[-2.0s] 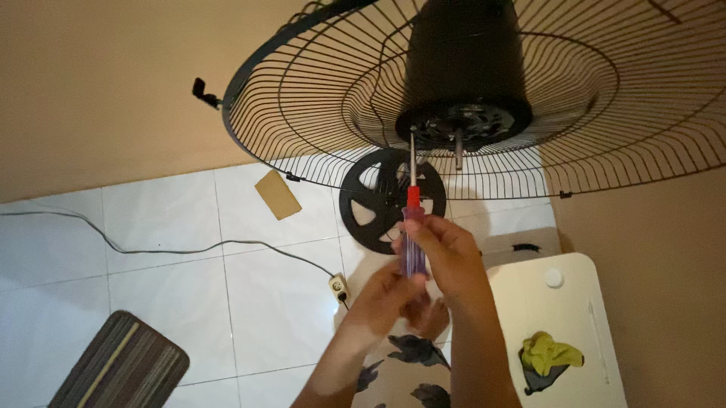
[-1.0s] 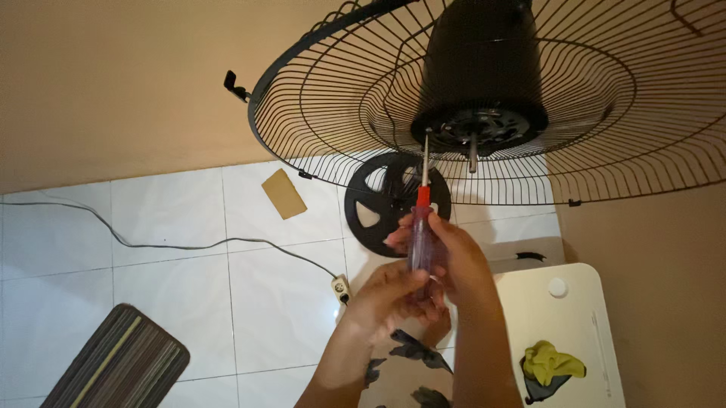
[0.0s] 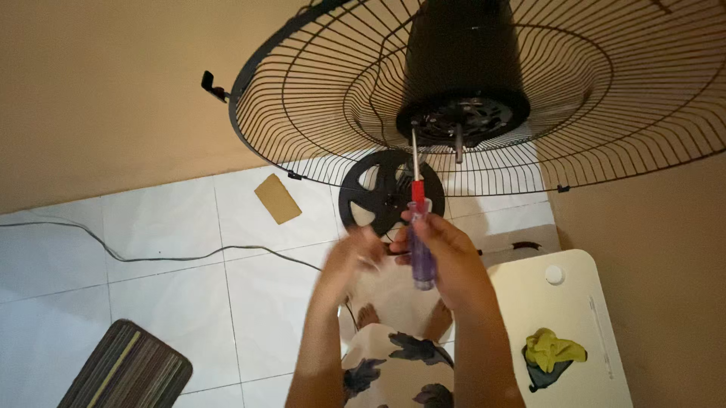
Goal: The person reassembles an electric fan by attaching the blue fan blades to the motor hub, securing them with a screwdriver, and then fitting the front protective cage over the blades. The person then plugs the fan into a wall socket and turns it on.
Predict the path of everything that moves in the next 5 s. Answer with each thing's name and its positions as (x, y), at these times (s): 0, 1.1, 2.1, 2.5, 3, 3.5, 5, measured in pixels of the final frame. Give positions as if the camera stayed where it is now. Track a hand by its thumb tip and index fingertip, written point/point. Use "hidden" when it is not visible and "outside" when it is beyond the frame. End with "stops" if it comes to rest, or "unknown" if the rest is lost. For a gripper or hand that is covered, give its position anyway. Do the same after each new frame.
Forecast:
purple and red screwdriver: (419, 206) (428, 208) (428, 208) (435, 191) (427, 203) (412, 201) (420, 184)
left hand: (371, 237)/(378, 238) (352, 183)/(357, 173) (359, 184)/(362, 174) (359, 185)/(363, 173) (366, 194)/(376, 200) (392, 257)/(422, 270) (420, 173)/(432, 174)
right hand: (422, 221)/(405, 218) (442, 208)/(446, 205) (416, 212)/(413, 213) (428, 195)/(439, 186) (423, 200)/(421, 204) (429, 189)/(401, 195) (413, 187)/(427, 179)

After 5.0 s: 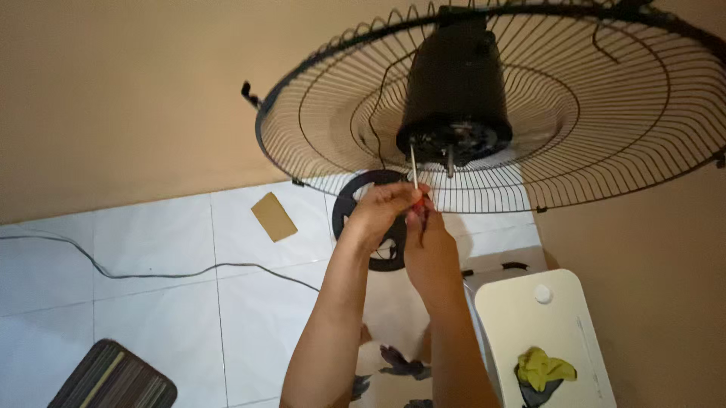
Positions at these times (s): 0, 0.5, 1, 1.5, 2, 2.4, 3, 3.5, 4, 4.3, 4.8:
purple and red screwdriver: (417, 202) (412, 219) (466, 272) (545, 356) (527, 297) (526, 292) (594, 305) (519, 308) (453, 307) (449, 313) (447, 316)
small metal screw: hidden hidden hidden hidden hidden hidden hidden hidden (423, 236) (420, 242) (415, 250)
left hand: (417, 191)/(428, 192) (412, 181)/(425, 176) (464, 227)/(473, 236) (539, 334)/(537, 343) (514, 318)/(515, 315) (515, 298)/(521, 298) (558, 285)/(560, 292) (468, 264)/(471, 266) (415, 233)/(419, 244) (411, 240)/(415, 247) (405, 244)/(412, 252)
right hand: (411, 204)/(424, 197) (404, 232)/(412, 206) (456, 276)/(449, 269) (543, 339)/(535, 338) (525, 295)/(523, 301) (517, 296)/(520, 298) (570, 294)/(575, 289) (499, 316)/(506, 284) (445, 319)/(449, 278) (438, 329)/(441, 284) (438, 331)/(440, 288)

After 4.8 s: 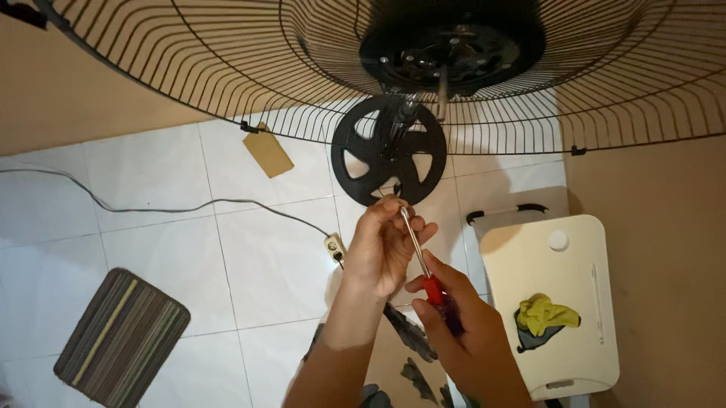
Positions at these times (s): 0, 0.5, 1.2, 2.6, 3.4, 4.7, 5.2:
purple and red screwdriver: (433, 290) (435, 290) (435, 189) (431, 164) (438, 161) (431, 166) (429, 163)
black standing fan with wire guard: (451, 32) (451, 32) (451, 32) (451, 32) outside stops
left hand: (391, 201)/(398, 211) (393, 205)/(393, 216) (425, 107)/(437, 110) (426, 122)/(445, 120) (358, 146)/(360, 143) (442, 161)/(445, 162) (444, 162)/(440, 169)
right hand: (420, 308)/(428, 257) (422, 305)/(428, 255) (417, 192)/(439, 154) (427, 159)/(418, 171) (444, 190)/(441, 194) (443, 196)/(417, 203) (416, 207)/(419, 202)

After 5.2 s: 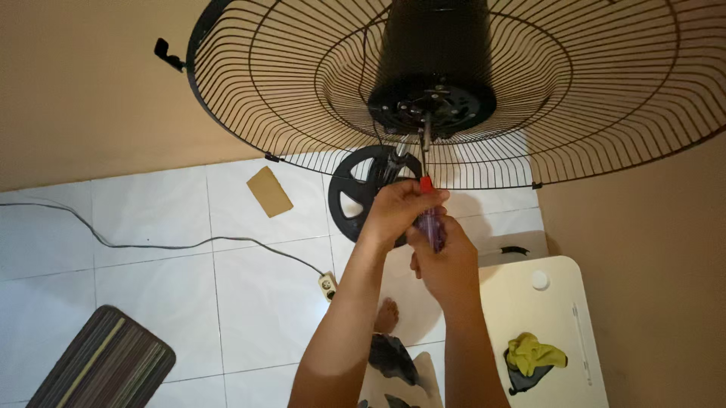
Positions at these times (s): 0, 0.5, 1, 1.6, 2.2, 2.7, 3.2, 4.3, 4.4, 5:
purple and red screwdriver: (428, 193) (430, 192) (429, 195) (426, 189) (431, 201) (434, 202) (433, 197) (436, 198) (438, 200) (442, 201)
black standing fan with wire guard: (433, 79) (433, 79) (433, 79) (433, 79) (433, 79) (433, 79) (433, 79) (433, 79) (433, 79) (448, 83)
left hand: (440, 192)/(436, 199) (414, 193)/(446, 184) (439, 193)/(444, 196) (424, 179)/(431, 185) (443, 193)/(437, 201) (436, 195)/(447, 195) (435, 188)/(446, 191) (394, 187)/(400, 192) (387, 192)/(384, 192) (388, 180)/(388, 168)
right hand: (418, 227)/(420, 224) (449, 211)/(429, 211) (433, 224)/(416, 232) (428, 230)/(430, 214) (429, 230)/(421, 232) (431, 234)/(432, 233) (435, 227)/(430, 227) (444, 215)/(424, 215) (443, 213)/(425, 215) (455, 207)/(430, 200)

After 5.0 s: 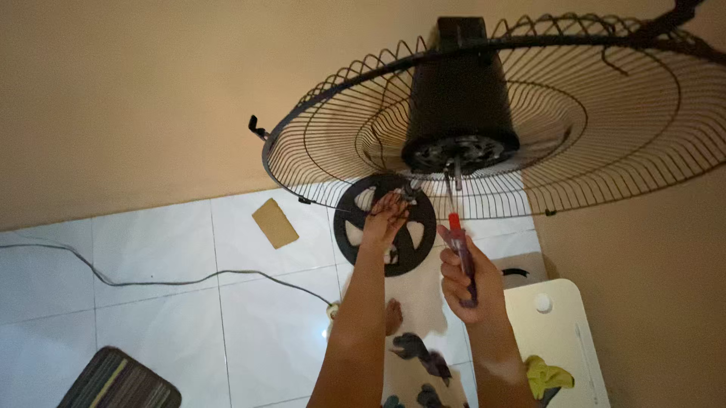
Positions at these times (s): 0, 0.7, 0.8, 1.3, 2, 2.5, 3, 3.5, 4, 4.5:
black standing fan with wire guard: (459, 127) (458, 130) (462, 132) (459, 132) (457, 144) (464, 137) (455, 139) (463, 147) (452, 123) (452, 123)
left hand: (392, 207)/(391, 195) (394, 210)/(393, 199) (395, 211)/(394, 200) (396, 213)/(392, 202) (396, 211)/(393, 200) (397, 211)/(395, 200) (395, 211)/(392, 200) (395, 212)/(394, 203) (415, 240)/(451, 289) (444, 267)/(464, 281)
right hand: (470, 239)/(445, 232) (451, 228)/(433, 241) (439, 234)/(431, 241) (457, 224)/(445, 243) (456, 241)/(464, 256) (437, 236)/(429, 247) (454, 231)/(462, 252) (446, 234)/(449, 241) (461, 221)/(438, 230) (451, 220)/(435, 232)

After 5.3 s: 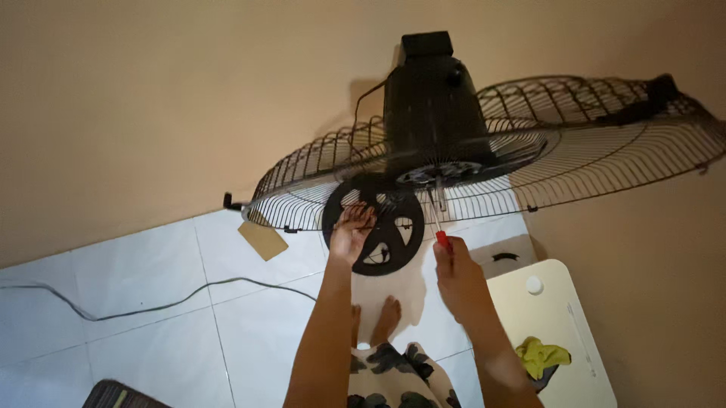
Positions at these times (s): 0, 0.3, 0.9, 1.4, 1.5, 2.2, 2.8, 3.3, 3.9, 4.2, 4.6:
purple and red screwdriver: (444, 243) (437, 248) (444, 240) (449, 255) (451, 250) (444, 254) (428, 244) (444, 232) (442, 241) (440, 229) (440, 246)
black standing fan with wire guard: (438, 144) (438, 142) (431, 141) (439, 159) (437, 152) (440, 152) (434, 140) (427, 136) (426, 145) (425, 134) (431, 143)
right hand: (438, 247)/(439, 246) (447, 242)/(424, 248) (444, 241)/(436, 259) (443, 260)/(444, 274) (444, 258)/(449, 268) (440, 253)/(433, 262) (434, 238)/(418, 256) (440, 240)/(442, 255) (441, 247)/(450, 252) (443, 231)/(437, 249) (433, 255)/(430, 252)

